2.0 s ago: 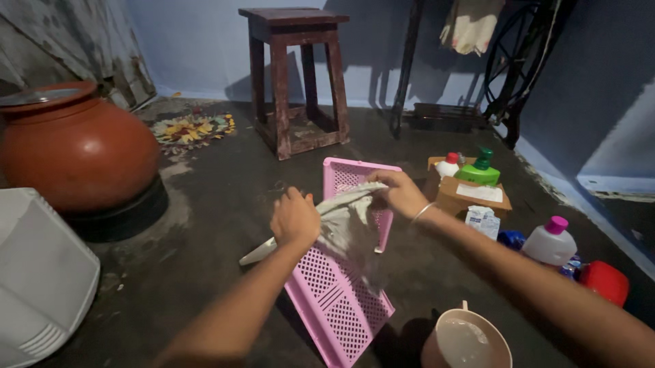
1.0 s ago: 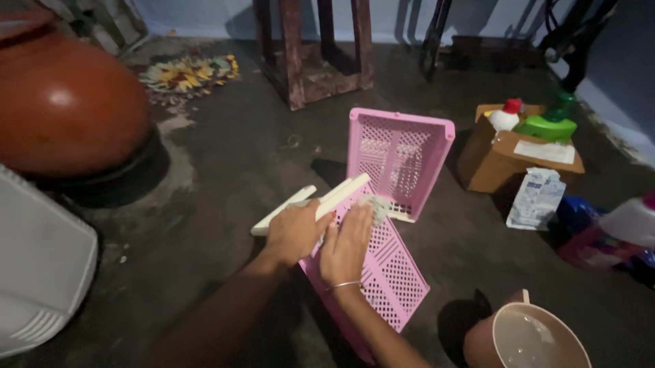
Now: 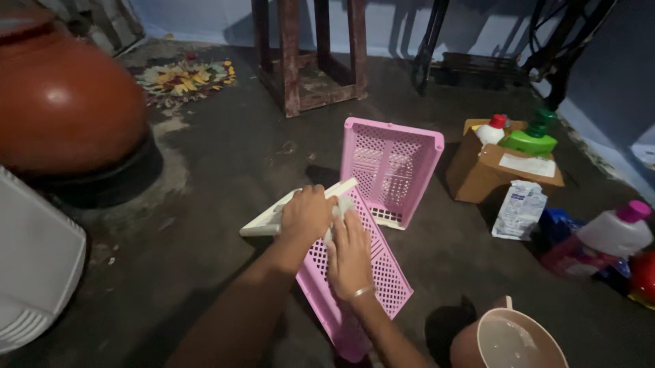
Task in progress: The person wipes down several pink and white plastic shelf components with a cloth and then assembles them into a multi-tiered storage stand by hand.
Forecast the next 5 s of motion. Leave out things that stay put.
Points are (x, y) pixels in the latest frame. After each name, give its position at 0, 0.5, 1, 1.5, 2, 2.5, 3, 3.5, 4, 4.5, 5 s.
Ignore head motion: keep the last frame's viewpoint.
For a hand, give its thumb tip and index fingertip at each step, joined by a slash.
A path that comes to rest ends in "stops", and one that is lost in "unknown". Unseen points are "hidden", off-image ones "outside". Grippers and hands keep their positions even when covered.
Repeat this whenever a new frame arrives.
grey-white cleaning cloth: (341, 212) (412, 275) (361, 244) (353, 257) (320, 273) (341, 309) (392, 285) (341, 298) (323, 313) (302, 286) (368, 279)
pink shelf tray with white side panel: (346, 261) (345, 264) (324, 293) (315, 284) (306, 264) (328, 272) (324, 301) (329, 300) (326, 284) stops
left hand: (336, 201)/(320, 197) (344, 218)/(319, 199) (329, 248)/(315, 222) (309, 197)/(288, 203) (271, 214)/(260, 199) (298, 273)/(281, 265) (289, 313)/(276, 295) (288, 303)/(278, 293) (284, 291)/(274, 285) (284, 292)/(279, 287) (282, 293)/(270, 288)
right hand: (335, 239)/(340, 214) (409, 296)/(411, 279) (366, 238)/(370, 232) (354, 243)/(351, 239) (315, 290)/(322, 265) (351, 314)/(336, 290) (404, 297)/(389, 276) (351, 299)/(349, 289) (332, 313)/(323, 307) (311, 291)/(313, 280) (368, 279)/(373, 274)

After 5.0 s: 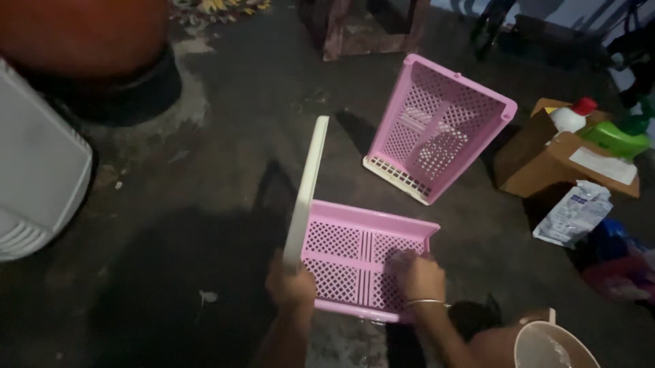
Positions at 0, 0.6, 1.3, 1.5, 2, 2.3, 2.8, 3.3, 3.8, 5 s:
grey-white cleaning cloth: (395, 262) (397, 240) (371, 297) (409, 258) (313, 257) (418, 255) (328, 224) (400, 235) (366, 269) (587, 365)
pink shelf tray with white side panel: (348, 261) (350, 259) (354, 265) (358, 269) (360, 263) (357, 265) (357, 260) (350, 257) (352, 258) (411, 333)
left hand: (297, 257)/(285, 249) (301, 257)/(289, 254) (302, 251)/(292, 253) (302, 251)/(290, 259) (302, 256)/(292, 245) (304, 255)/(293, 251) (301, 260)/(293, 255) (299, 255)/(296, 251) (303, 255)/(294, 249) outside/(557, 346)
right hand: (395, 262)/(400, 257) (397, 257)/(396, 232) (382, 303)/(373, 297) (409, 278)/(416, 267) (335, 270)/(330, 258) (425, 254)/(422, 244) (335, 237)/(334, 225) (385, 242)/(386, 237) (379, 292)/(366, 284) outside/(586, 360)

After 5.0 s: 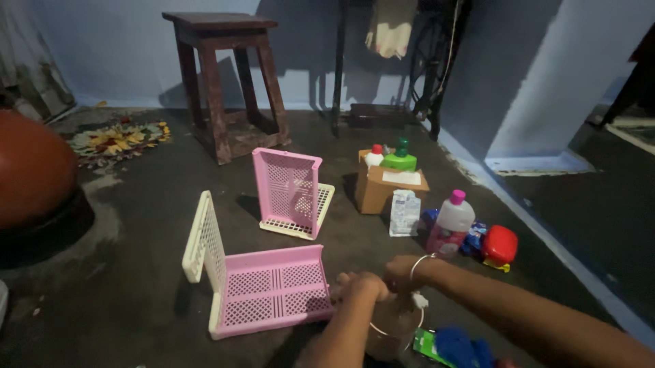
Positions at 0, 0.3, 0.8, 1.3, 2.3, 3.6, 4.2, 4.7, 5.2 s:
grey-white cleaning cloth: (419, 301) (410, 298) (386, 309) (386, 309) (386, 309) (386, 309) (386, 309) (386, 309) hidden
pink shelf tray with white side panel: (261, 292) (261, 292) (261, 292) (261, 292) (261, 292) (261, 292) (261, 292) (261, 292) (244, 281)
pink shelf tray with white side panel: (290, 194) (290, 194) (290, 194) (290, 194) (285, 191) (305, 180) (284, 190) (325, 200) (364, 186)
left hand: (390, 295)/(366, 284) (422, 270)/(408, 254) (388, 161)/(376, 142) (293, 156)/(287, 144) (269, 236)/(269, 235) (246, 169)/(224, 167) (226, 199)/(224, 204) (242, 196)/(256, 214) (256, 289)/(273, 298)
right hand: (398, 295)/(395, 289) (399, 286)/(389, 275) (360, 204)/(361, 209) (362, 196)/(359, 183) (304, 211)/(316, 203) (317, 136)/(303, 126) (343, 170)/(350, 177) (377, 195)/(381, 190) (401, 210)/(399, 224)

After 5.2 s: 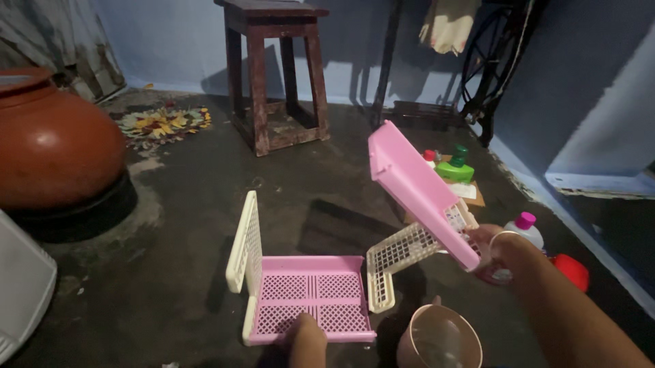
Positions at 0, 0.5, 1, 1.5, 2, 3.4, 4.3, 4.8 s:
pink shelf tray with white side panel: (297, 302) (298, 284) (278, 263) (215, 228) (234, 216) (275, 206) (286, 214) (286, 216)
pink shelf tray with white side panel: (425, 199) (438, 201) (451, 205) (362, 206) (376, 223) stops
left hand: (301, 304)/(318, 315) (299, 294)/(307, 303) (275, 264)/(268, 275) (217, 244)/(194, 256) (229, 234)/(208, 243) (290, 219)/(271, 222) (297, 228)/(278, 225) (298, 230)/(280, 226)
right hand: (465, 230)/(460, 245) (469, 236)/(459, 247) (467, 250)/(457, 255) (404, 257)/(369, 245) (385, 239)/(385, 240) (373, 151)/(373, 148) (390, 173)/(389, 169) (390, 174)/(391, 170)

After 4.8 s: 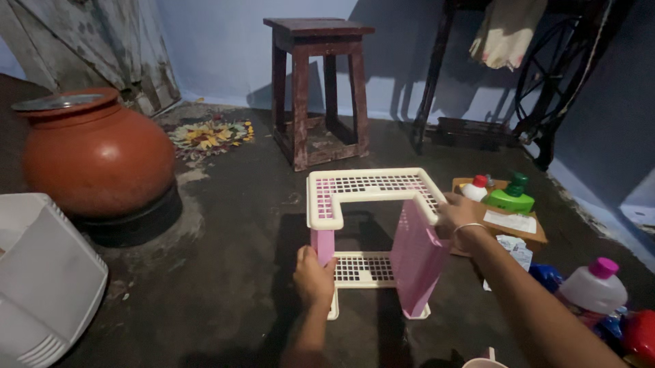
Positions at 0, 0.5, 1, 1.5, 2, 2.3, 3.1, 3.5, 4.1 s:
pink shelf tray with white side panel: (417, 258) (419, 259) (421, 263) (419, 260) (421, 265) stops
left hand: (335, 259)/(316, 253) (335, 270)/(315, 262) (314, 263)/(309, 252) (344, 212)/(318, 193) (324, 216)/(324, 216) (319, 220)/(322, 219) (316, 212)/(309, 211) (314, 215)/(309, 212) (323, 214)/(317, 212)
right hand: (439, 204)/(439, 199) (441, 218)/(444, 206) (443, 222)/(447, 219) (451, 216)/(447, 213) (439, 248)/(452, 222) (436, 253)/(446, 220) (451, 243)/(438, 214) (446, 227)/(443, 231) (453, 231)/(449, 235)

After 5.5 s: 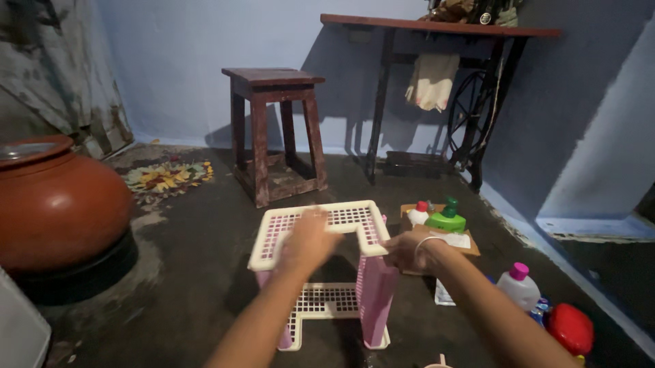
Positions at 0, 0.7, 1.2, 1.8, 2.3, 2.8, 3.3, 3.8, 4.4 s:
pink shelf tray with white side panel: (271, 284) (287, 284) (296, 285) (298, 287) (292, 285) (288, 283) (285, 291) (284, 280) (285, 265)
pink shelf tray with white side panel: (376, 291) (381, 301) (384, 317) (386, 312) (373, 252) (388, 284) (386, 290) (378, 284) (364, 264)
left hand: (328, 240)/(321, 223) (380, 257)/(379, 253) (393, 273)/(391, 270) (393, 270)/(394, 267) (391, 269)/(390, 268) (379, 251)/(374, 253) (370, 242)/(374, 240) (343, 231)/(334, 236) (289, 216)/(276, 210)
right hand: (383, 242)/(381, 247) (398, 276)/(393, 273) (400, 276)/(396, 275) (400, 277)/(397, 278) (406, 220)/(408, 215) (387, 235)/(382, 239) (386, 234)/(384, 238) (386, 235)/(387, 237) (373, 217)/(373, 211)

